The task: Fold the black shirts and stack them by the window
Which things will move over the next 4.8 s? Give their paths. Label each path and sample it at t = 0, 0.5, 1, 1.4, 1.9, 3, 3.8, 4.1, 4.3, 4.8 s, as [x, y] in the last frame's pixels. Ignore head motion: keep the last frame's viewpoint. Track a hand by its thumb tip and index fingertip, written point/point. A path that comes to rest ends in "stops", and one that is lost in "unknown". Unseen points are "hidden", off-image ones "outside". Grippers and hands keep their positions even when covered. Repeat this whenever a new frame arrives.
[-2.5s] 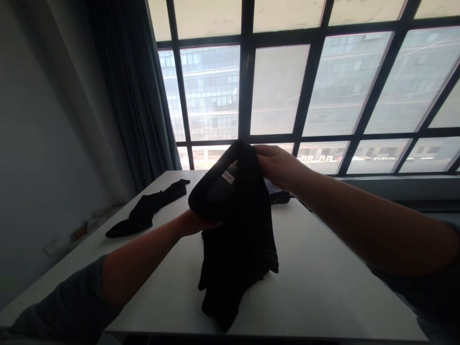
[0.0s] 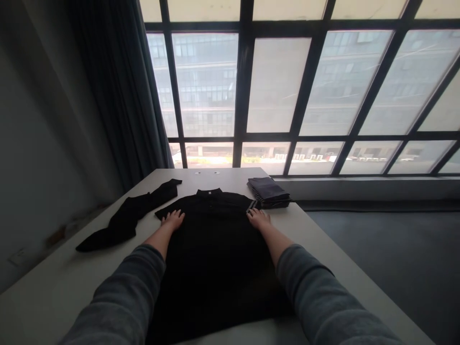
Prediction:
black polo shirt with striped sleeve: [216, 247] [212, 253] [212, 253] [213, 260] [212, 261] [227, 265] [224, 271] stops
left hand: [184, 218]/[180, 213] [173, 216]/[173, 213] [188, 281]/[190, 262] [183, 300]/[187, 274] [198, 286]/[199, 262] [249, 215]/[244, 210] [258, 235]/[255, 225] [259, 237]/[257, 227] [260, 237]/[258, 227] [266, 244]/[265, 232]
right hand: [248, 213]/[250, 210] [248, 218]/[254, 212] [248, 278]/[248, 254] [245, 290]/[243, 265] [248, 285]/[244, 267] [263, 219]/[262, 217] [259, 214]/[258, 207] [258, 214]/[256, 211] [257, 211]/[255, 207] [252, 212]/[247, 208]

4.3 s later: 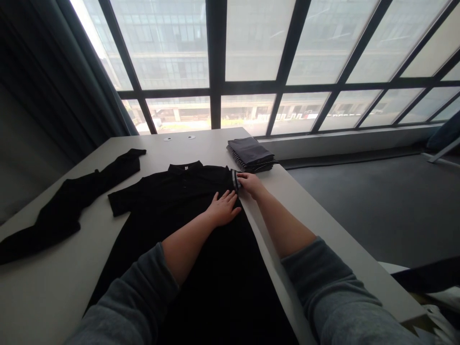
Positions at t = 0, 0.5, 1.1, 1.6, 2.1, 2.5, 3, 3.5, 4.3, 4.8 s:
black polo shirt with striped sleeve: [203, 247] [204, 249] [201, 248] [200, 241] [203, 236] [204, 237] [190, 237] [183, 236] [176, 247] [174, 250]
left hand: [241, 208]/[238, 196] [246, 215]/[246, 201] [238, 203]/[243, 202] [226, 188]/[222, 186] [228, 180]/[225, 173] [227, 180]/[223, 172] [153, 216]/[154, 204] [119, 204]/[123, 203] [123, 204]/[120, 197] [119, 195]/[118, 193]
right hand: [237, 179]/[234, 175] [230, 181]/[225, 176] [238, 191]/[231, 188] [237, 195]/[237, 194] [233, 197]/[230, 195] [233, 195]/[229, 196] unknown

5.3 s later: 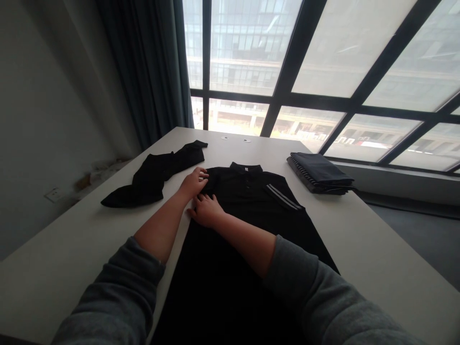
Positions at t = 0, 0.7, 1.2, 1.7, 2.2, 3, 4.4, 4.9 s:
black polo shirt with striped sleeve: [232, 247] [234, 241] [234, 238] [235, 239] [231, 235] [234, 234] [260, 246] [258, 247]
left hand: [205, 179]/[206, 173] [204, 185]/[202, 184] [201, 195]/[204, 190] [200, 198]/[200, 194] [197, 196]/[196, 196] [190, 276]/[201, 245] [199, 286]/[197, 256] [217, 276]/[215, 249]
right hand: [188, 209]/[193, 196] [218, 182]/[216, 178] [228, 178]/[225, 178] [224, 183]/[226, 179] [209, 182]/[213, 173] [208, 183]/[212, 172] [322, 341]/[306, 290] [299, 316]/[293, 273]

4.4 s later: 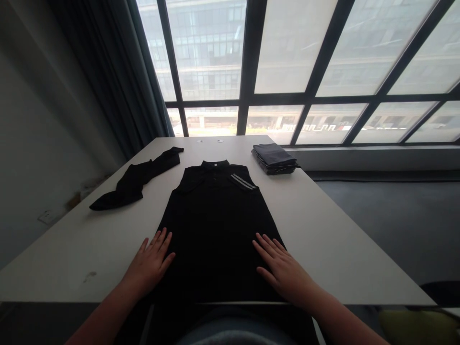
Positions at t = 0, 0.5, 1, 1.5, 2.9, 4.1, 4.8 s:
black polo shirt with striped sleeve: [217, 218] [216, 220] [214, 220] [209, 223] [190, 223] [211, 213] [214, 213]
left hand: [172, 254]/[171, 235] [186, 246]/[185, 228] [159, 263]/[151, 244] [143, 271]/[144, 269] [139, 287]/[144, 286] [190, 275]/[201, 250] [186, 287]/[197, 254]
right hand: [254, 269]/[249, 242] [243, 259]/[243, 234] [244, 258]/[245, 233] [239, 239]/[239, 229] unknown

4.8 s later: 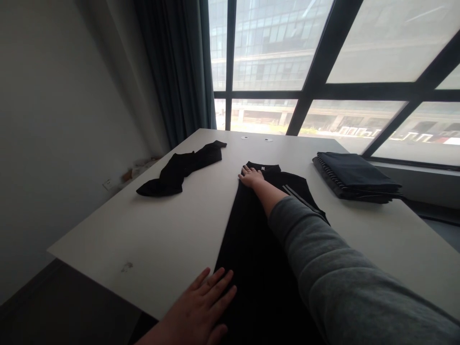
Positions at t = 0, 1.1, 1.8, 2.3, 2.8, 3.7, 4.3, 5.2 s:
black polo shirt with striped sleeve: [259, 232] [268, 231] [269, 230] [257, 229] [256, 227] [261, 236] [264, 244] [273, 254]
left hand: [219, 327]/[239, 289] outside outside [244, 297]/[249, 307] outside/[276, 321] [207, 319]/[223, 327] [205, 343]/outside outside
right hand: [238, 175]/[242, 168] [304, 181]/[302, 182] [295, 166]/[295, 170] [266, 170]/[270, 169] [265, 175]/[272, 169] outside/[261, 340] outside outside

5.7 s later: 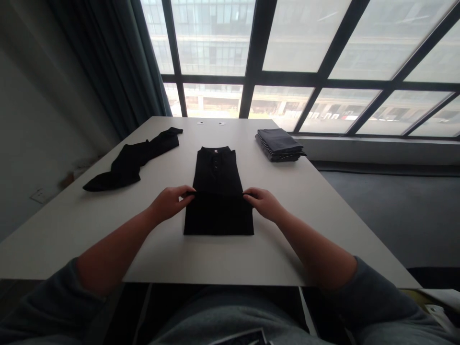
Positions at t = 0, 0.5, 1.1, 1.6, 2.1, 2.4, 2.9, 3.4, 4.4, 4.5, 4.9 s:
black polo shirt with striped sleeve: [218, 194] [218, 187] [218, 187] [220, 209] [220, 218] [220, 215] [220, 211] [221, 221] stops
left hand: [193, 197]/[196, 194] [213, 208]/[216, 194] [215, 213]/[214, 196] [212, 239]/[215, 217] [207, 164]/[201, 156] [210, 159]/[203, 156] [209, 160]/[208, 154] [196, 185]/[203, 184] [218, 183]/[212, 172] [218, 182]/[213, 173] [206, 184]/[204, 172]
right hand: [244, 196]/[241, 196] [231, 205]/[230, 191] [227, 216]/[224, 198] [232, 250]/[229, 222] [233, 167]/[233, 163] [230, 161]/[231, 158] [233, 161]/[233, 149] [243, 184]/[231, 184] [226, 182]/[234, 171] [226, 182]/[234, 171] [233, 188]/[233, 175]

